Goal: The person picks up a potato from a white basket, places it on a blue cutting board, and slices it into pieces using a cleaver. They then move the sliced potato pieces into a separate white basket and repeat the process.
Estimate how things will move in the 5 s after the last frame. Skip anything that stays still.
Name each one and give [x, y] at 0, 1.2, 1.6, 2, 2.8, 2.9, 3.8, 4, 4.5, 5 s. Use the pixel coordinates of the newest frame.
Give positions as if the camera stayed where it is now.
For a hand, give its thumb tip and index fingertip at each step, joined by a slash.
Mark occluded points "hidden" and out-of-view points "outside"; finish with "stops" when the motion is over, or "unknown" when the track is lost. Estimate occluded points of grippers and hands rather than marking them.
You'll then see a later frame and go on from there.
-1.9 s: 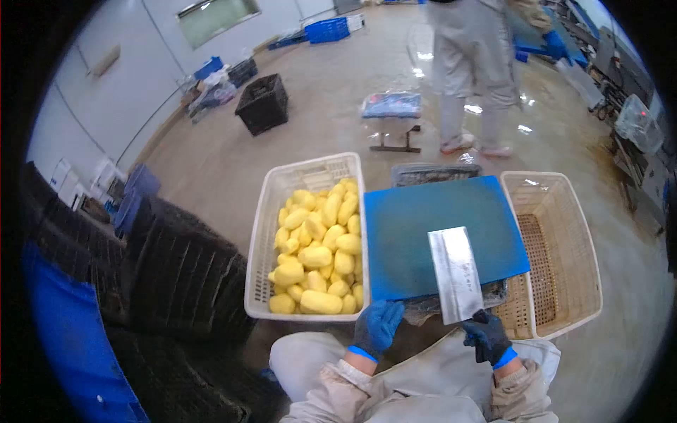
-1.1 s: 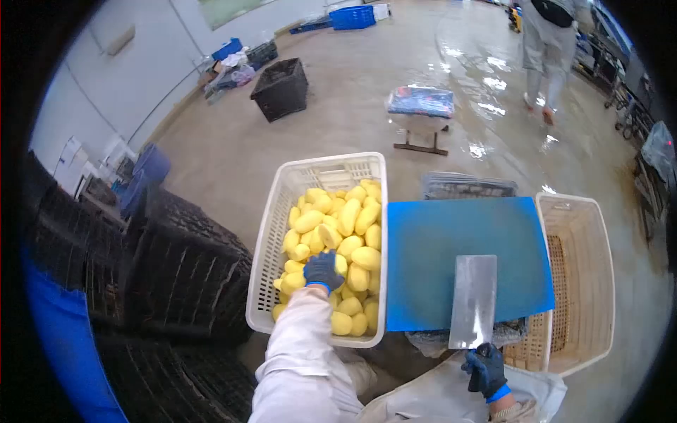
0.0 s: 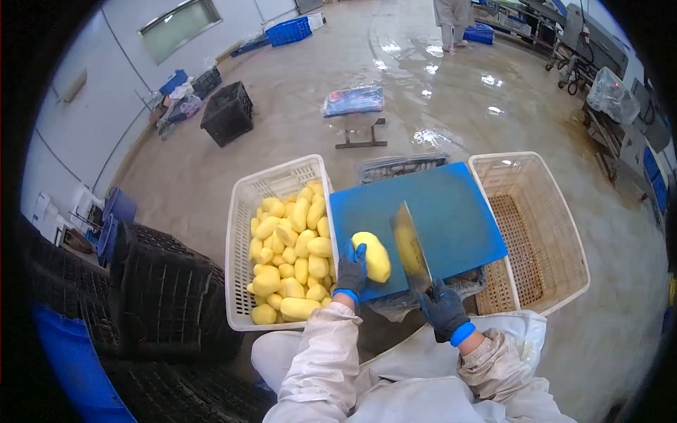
steel cleaver: [411, 250] [382, 238] [387, 230] [382, 244] [372, 248] [384, 253] [453, 274] [498, 265] [511, 265] [567, 256]
large peeled potato: [371, 257] [379, 261] [375, 255] [375, 262] [364, 270] [366, 270] [364, 259] stops
peeled potato half: hidden hidden hidden hidden [437, 248] [437, 248] [437, 248] [446, 251] [435, 249] [478, 231]
left hand: [365, 252]/[349, 239] [371, 253]/[358, 244] [352, 260]/[345, 249] [336, 281]/[333, 274] [358, 284]/[349, 266] [360, 287]/[350, 268] [410, 251]/[409, 225] [434, 252]/[440, 229] [437, 255]/[430, 238] [495, 243]/[482, 224]
right hand: [421, 295]/[427, 290] [395, 282]/[405, 272] [403, 283]/[411, 276] [392, 282]/[403, 276] [383, 293]/[394, 285] [392, 297]/[401, 289] [453, 324]/[454, 321] [482, 307]/[482, 304] [496, 301]/[497, 298] [546, 281]/[545, 282]

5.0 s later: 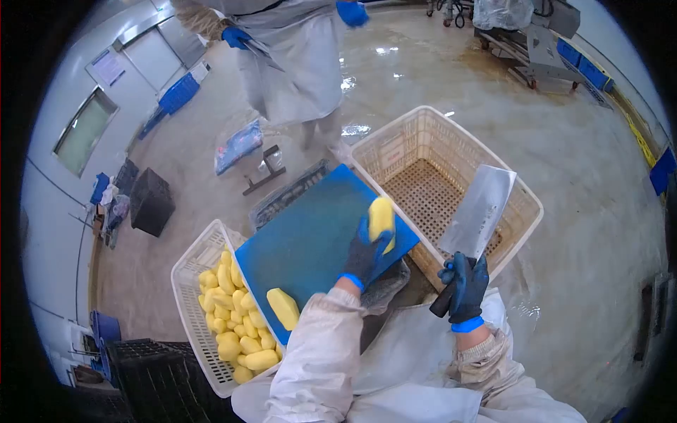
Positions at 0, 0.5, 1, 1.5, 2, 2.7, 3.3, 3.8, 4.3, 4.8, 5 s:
steel cleaver: [478, 213] [482, 217] [470, 219] [397, 234] [369, 248] [315, 293] [276, 305] [269, 294] [280, 294] [330, 315] [360, 306]
large peeled potato: [282, 308] [290, 295] [440, 199] hidden hidden hidden hidden hidden hidden hidden hidden
peeled potato half: [381, 222] [435, 219] stops
oblong peeled potato: [261, 360] [261, 360] [263, 360] [266, 360] [268, 360] [292, 295] [280, 305] [285, 302] [283, 317] [288, 314] [288, 314]
left hand: [387, 236]/[369, 220] [308, 296]/[275, 282] [289, 258]/[270, 248] [269, 365]/[263, 353] [270, 367]/[261, 355] [291, 295]/[287, 293] [273, 303]/[257, 297] [277, 302]/[267, 297] [273, 321]/[272, 314] [269, 329]/[264, 320] [261, 316]/[260, 312]
right hand: [459, 255]/[462, 253] [465, 256]/[467, 256] [460, 255]/[460, 254] [407, 272]/[410, 272] [385, 287]/[387, 280] [345, 335]/[345, 328] [307, 340]/[312, 326] [300, 328]/[308, 318] [307, 324]/[318, 315] [362, 355]/[368, 350] [381, 344]/[383, 341]

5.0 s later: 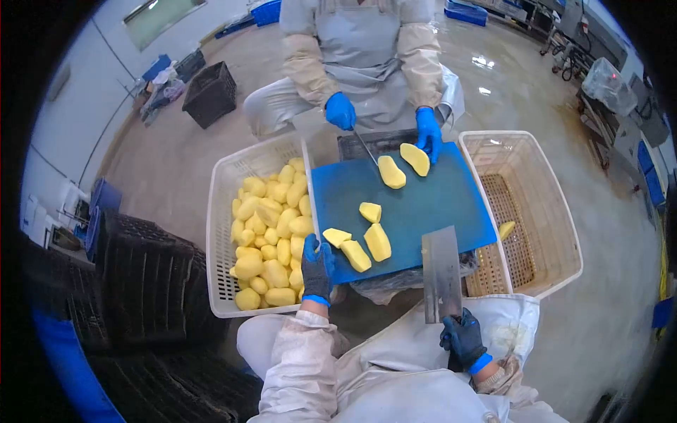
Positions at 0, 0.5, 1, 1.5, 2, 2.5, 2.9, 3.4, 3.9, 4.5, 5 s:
steel cleaver: [441, 275] [439, 271] [392, 242] [516, 221] [443, 249] [434, 251] [403, 245] [383, 231] [369, 211] [412, 268] [419, 244]
oblong peeled potato: [355, 255] [362, 254] [385, 239] hidden hidden hidden hidden hidden hidden hidden hidden
small peeled potato: hidden hidden hidden hidden [287, 280] [363, 229] [365, 232] [363, 231] [354, 220] [354, 245] [374, 232]
left hand: [327, 246]/[325, 241] [356, 229]/[347, 213] [394, 221]/[395, 212] [498, 186]/[488, 165] [289, 270]/[267, 260] [368, 230]/[349, 207] [363, 233]/[346, 218] [361, 231]/[346, 219] [335, 250]/[325, 242] [359, 260]/[348, 246] [378, 215]/[360, 205]
right hand: [445, 319]/[446, 317] [444, 310]/[442, 310] [390, 275]/[386, 286] [525, 251]/[527, 255] [457, 279]/[452, 284] [442, 289]/[439, 290] [418, 293]/[422, 291] [409, 267]/[420, 265] [398, 261]/[408, 258] [427, 317]/[429, 315] [426, 279]/[424, 281]

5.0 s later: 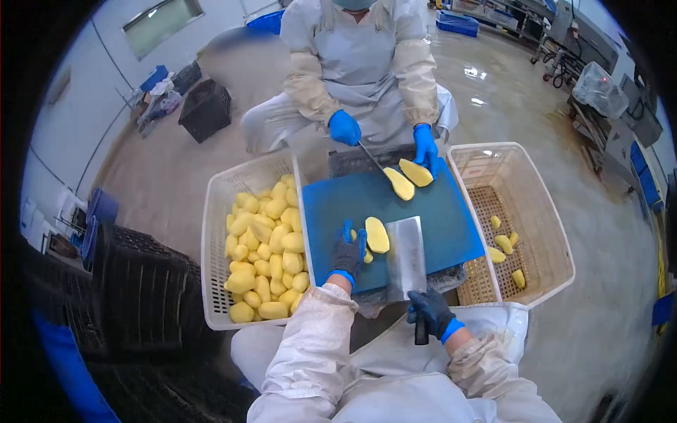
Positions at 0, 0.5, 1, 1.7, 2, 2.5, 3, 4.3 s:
steel cleaver: [406, 259] [440, 276] [445, 261] [419, 271] [414, 266] [367, 262] [345, 230] [394, 284]
small peeled potato: [362, 247] [444, 238] hidden hidden hidden hidden hidden hidden
peeled potato half: [377, 235] [437, 219] hidden hidden hidden hidden hidden hidden
plump peeled potato: hidden hidden hidden [309, 248] [354, 254] [351, 256] [340, 254] [333, 267]
left hand: [365, 231]/[348, 221] [448, 246]/[443, 217] [259, 269]/[243, 249] [317, 245]/[302, 232] [361, 246]/[339, 239] [342, 246]/[331, 235] [316, 257]/[304, 248] [331, 275]/[320, 257]
right hand: [413, 292]/[411, 294] [439, 306]/[435, 315] [457, 293]/[451, 303] [425, 309]/[424, 310] [418, 313]/[419, 308] [387, 310]/[390, 295] [372, 285]/[382, 275] [409, 334]/[413, 328]

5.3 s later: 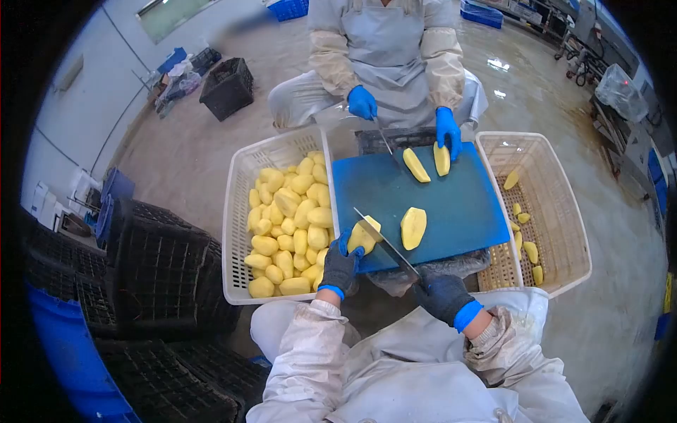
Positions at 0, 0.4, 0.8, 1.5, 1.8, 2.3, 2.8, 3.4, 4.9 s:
steel cleaver: [386, 243] [373, 238] [376, 245] [399, 258] [399, 257] [364, 249] [418, 258] [435, 265] [458, 251]
plump peeled potato: [363, 235] [360, 232] [358, 239] [369, 242] [370, 242] [356, 247] [347, 258] [394, 212] hidden
left hand: [361, 249]/[347, 232] [357, 248]/[345, 233] [368, 251]/[346, 231] [372, 257]/[359, 231] [373, 256]/[361, 231] [367, 263]/[351, 237] [352, 269]/[337, 251] [392, 223]/[389, 211] [403, 248]/[396, 224]
right hand: [416, 289]/[420, 280] [407, 279]/[412, 273] [405, 284]/[409, 280] [418, 304]/[423, 300] [421, 299]/[424, 297] [391, 287]/[394, 285] [435, 308]/[439, 298] [439, 312]/[440, 311] [457, 294]/[455, 292]

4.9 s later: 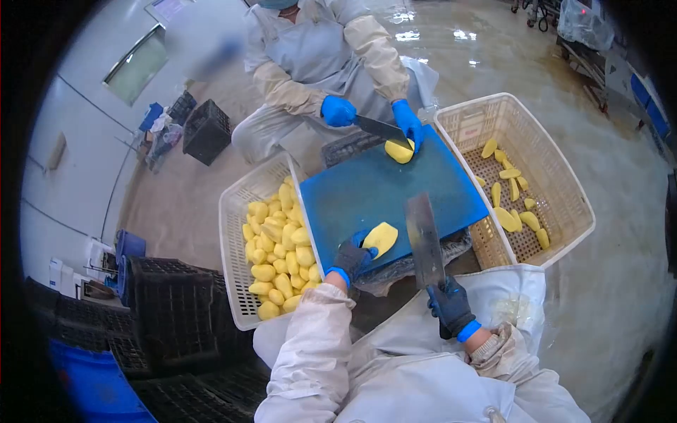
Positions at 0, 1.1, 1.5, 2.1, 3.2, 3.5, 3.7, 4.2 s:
steel cleaver: [424, 241] [409, 258] [386, 241] [406, 250] [385, 268] [378, 260] [376, 247] [384, 274]
broad potato half: [380, 239] [376, 249] [376, 246] [360, 257] [371, 252] [372, 250] [360, 264] [365, 265]
left hand: [375, 249]/[365, 228] [366, 256]/[361, 249] [371, 261]/[366, 253] [357, 274]/[358, 273] [366, 263]/[360, 258] [366, 260]/[360, 257] [352, 276]/[352, 272] [357, 276]/[358, 274]
right hand: [431, 285]/[431, 283] [422, 300]/[423, 295] [402, 290]/[407, 294] [422, 300]/[427, 288] [407, 318]/[412, 307] [404, 304]/[408, 298] [398, 289]/[400, 287] [411, 317]/[417, 307]

